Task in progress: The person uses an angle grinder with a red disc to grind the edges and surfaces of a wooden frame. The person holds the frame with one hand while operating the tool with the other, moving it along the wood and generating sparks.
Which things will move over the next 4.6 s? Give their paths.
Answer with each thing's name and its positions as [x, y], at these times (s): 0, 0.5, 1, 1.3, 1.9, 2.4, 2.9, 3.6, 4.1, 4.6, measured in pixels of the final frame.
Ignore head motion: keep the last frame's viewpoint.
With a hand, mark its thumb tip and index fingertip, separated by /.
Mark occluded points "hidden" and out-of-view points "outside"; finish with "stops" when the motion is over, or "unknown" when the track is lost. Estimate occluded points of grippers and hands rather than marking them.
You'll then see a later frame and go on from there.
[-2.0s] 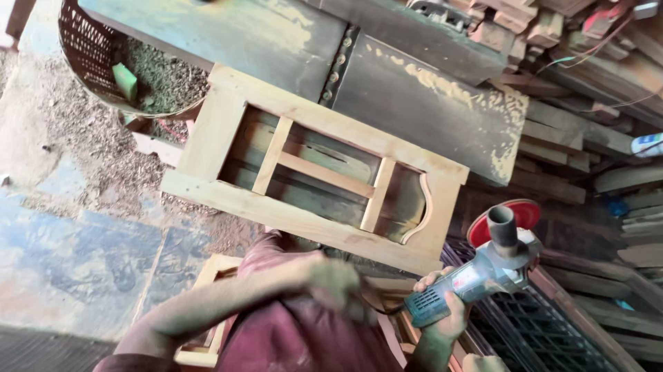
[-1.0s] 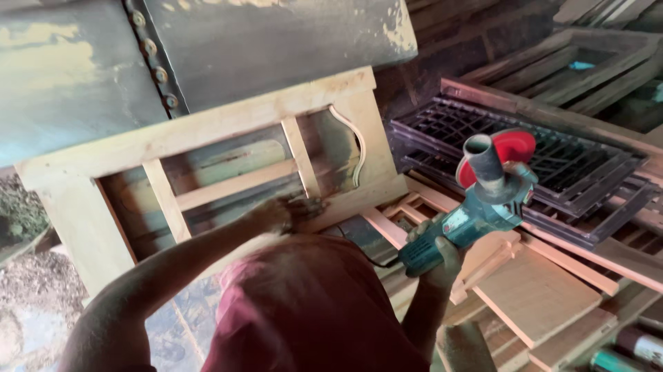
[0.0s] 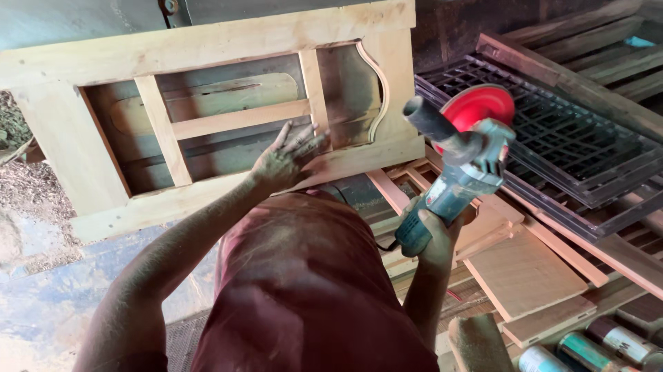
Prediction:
angle grinder with red disc: [462, 179] [455, 182] [436, 184] [445, 190] [624, 283] [566, 286] [581, 274] [616, 292] [585, 275] [565, 251]
light wooden frame with crossbars: [230, 120] [230, 120] [233, 115] [235, 118] [260, 175] [281, 129] [285, 161] [302, 158] [244, 117] [239, 116]
left hand: [314, 176]/[327, 145] [313, 202]/[318, 158] [301, 184]/[295, 147] [276, 186]/[295, 154] [262, 237]/[292, 173] [285, 136]/[296, 90] [300, 154]/[298, 123] [306, 172]/[294, 158] [277, 54]/[252, 27] [282, 48]/[255, 9]
right hand: [423, 213]/[432, 193] [423, 218]/[423, 202] [409, 220]/[408, 216] [420, 224]/[419, 219] [542, 283]/[548, 260] [501, 295]/[527, 270] [517, 282]/[522, 260] [550, 296]/[576, 274] [519, 280]/[520, 265] [505, 265]/[518, 244]

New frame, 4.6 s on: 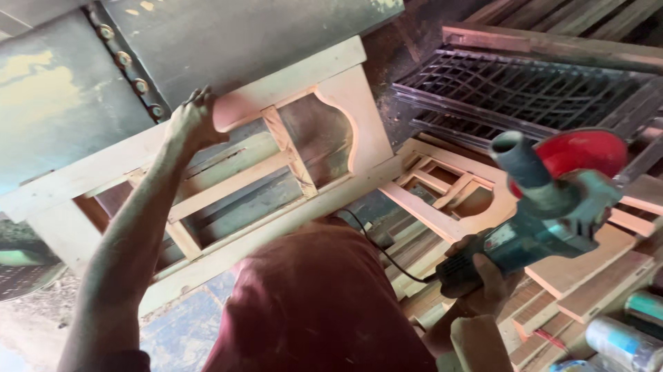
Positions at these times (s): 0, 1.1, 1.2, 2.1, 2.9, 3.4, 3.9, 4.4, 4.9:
angle grinder with red disc: [536, 229] [450, 169] [438, 169] [389, 186] [448, 191] [443, 195] [418, 198] [313, 239] [180, 246]
light wooden frame with crossbars: [223, 188] [212, 208] [206, 203] [213, 204] stops
left hand: [240, 123]/[212, 99] [251, 194]/[242, 188] [250, 191]/[240, 185] [267, 269]/[243, 228] [273, 252]/[260, 224] [281, 255]/[259, 221] [273, 249]/[257, 217] [231, 302]/[239, 256] [147, 279]/[149, 283]
right hand: [483, 259]/[492, 234] [414, 215]/[415, 190] [407, 214]/[410, 188] [375, 231]/[373, 209] [427, 235]/[426, 219] [424, 240]/[420, 229] [408, 247]/[403, 231] [346, 275]/[347, 262] [244, 290]/[209, 224]

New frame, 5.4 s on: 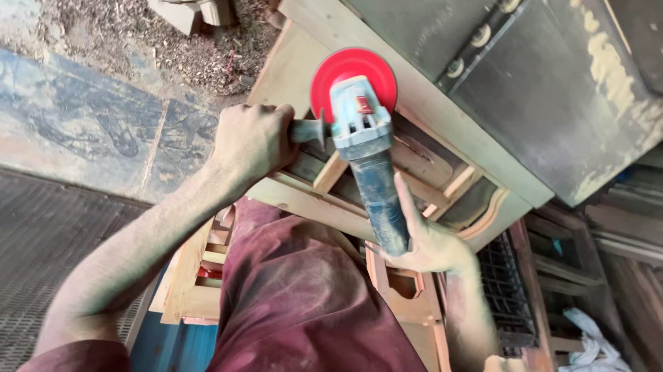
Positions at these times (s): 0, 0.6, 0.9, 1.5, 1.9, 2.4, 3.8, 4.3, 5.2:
angle grinder with red disc: [366, 145] [368, 131] [373, 133] [350, 99] [359, 94] [440, 172] [458, 163] [335, 72] [471, 196]
left hand: [291, 137]/[280, 128] [288, 138]/[284, 118] [285, 132]/[289, 117] [268, 94]/[262, 89] [274, 76]/[267, 82] [383, 151]/[387, 140] [405, 133]/[406, 134] [252, 43]/[239, 45] [420, 155]/[426, 149]
right hand: [378, 257]/[401, 177] [368, 180]/[371, 166] [380, 163]/[374, 163] [360, 130]/[356, 140] [368, 122]/[364, 140] [440, 197]/[424, 203] [459, 185]/[440, 185] [350, 103]/[347, 127] [474, 211]/[451, 212]

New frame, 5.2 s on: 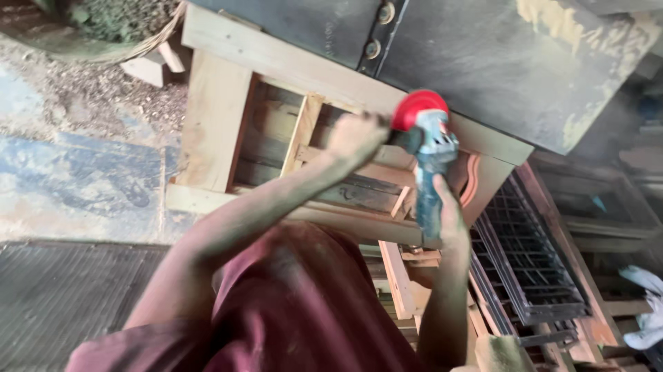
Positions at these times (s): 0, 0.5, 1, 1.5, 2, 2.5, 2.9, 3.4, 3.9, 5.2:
angle grinder with red disc: [433, 160] [317, 122] [470, 180] [386, 140] [406, 149] [502, 191] [364, 124] [487, 175] [513, 189] [468, 165]
left hand: [372, 132]/[377, 125] [251, 109]/[239, 106] [415, 161]/[418, 154] [315, 128]/[306, 131] [339, 128]/[333, 131] [447, 163]/[447, 164] [297, 118]/[289, 123] [427, 147]/[423, 151] [459, 161]/[457, 163] [415, 143]/[409, 143]
right hand: [439, 174]/[420, 181] [329, 143]/[325, 154] [476, 198]/[455, 206] [401, 167]/[386, 175] [429, 176]/[414, 188] [513, 211]/[491, 214] [391, 158]/[376, 169] [504, 198]/[482, 202] [525, 208]/[503, 214] [488, 194]/[465, 194]

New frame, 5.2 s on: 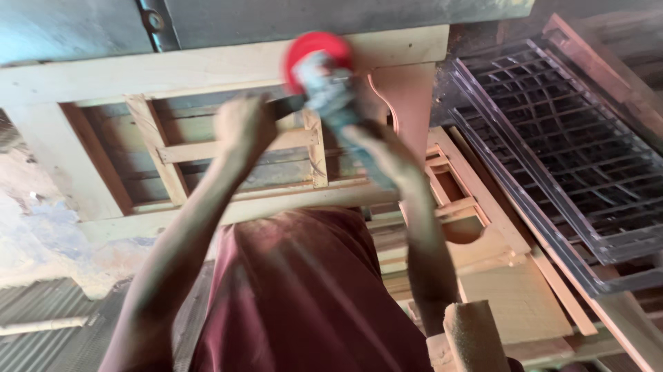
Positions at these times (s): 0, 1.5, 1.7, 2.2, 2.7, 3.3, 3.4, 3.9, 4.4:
angle grinder with red disc: [337, 103] [447, 143] [463, 120] [426, 151] [410, 153] [416, 166] [423, 185] [433, 131] [434, 185]
left hand: [266, 109]/[266, 111] [385, 114]/[383, 115] [408, 77]/[407, 78] [366, 111]/[364, 108] [348, 121]/[342, 120] [360, 134]/[355, 132] [369, 156]/[367, 152] [374, 91]/[369, 88] [386, 145]/[382, 144]
right hand: [350, 134]/[348, 140] [460, 165]/[439, 168] [481, 140]/[454, 146] [438, 172]/[415, 181] [423, 177]/[402, 189] [428, 189]/[409, 195] [430, 207]/[414, 207] [447, 154]/[423, 162] [448, 200]/[424, 201]

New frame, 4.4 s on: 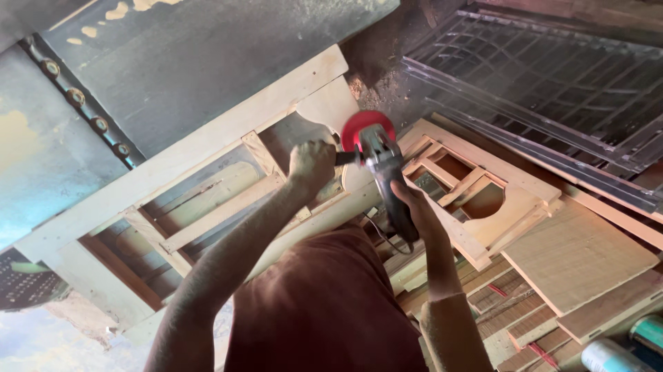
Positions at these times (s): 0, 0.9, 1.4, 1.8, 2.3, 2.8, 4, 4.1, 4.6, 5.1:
angle grinder with red disc: [384, 170] [382, 170] [346, 149] [334, 141] [376, 178] [363, 133] [356, 141] [350, 134] [386, 175] [376, 125]
left hand: [326, 158]/[325, 158] [329, 168]/[329, 167] [291, 159]/[291, 156] [278, 152]/[277, 149] [326, 179]/[328, 173] [303, 130]/[302, 124] [290, 127]/[286, 125] [288, 120]/[283, 121] [329, 160]/[325, 163] [311, 106]/[306, 107]
right hand: [395, 179]/[385, 189] [396, 186]/[385, 194] [357, 164]/[355, 177] [344, 158]/[346, 177] [395, 191]/[385, 209] [376, 154]/[365, 169] [368, 158]/[359, 173] [368, 155]/[359, 172] [402, 192]/[392, 199] [392, 143]/[382, 158]

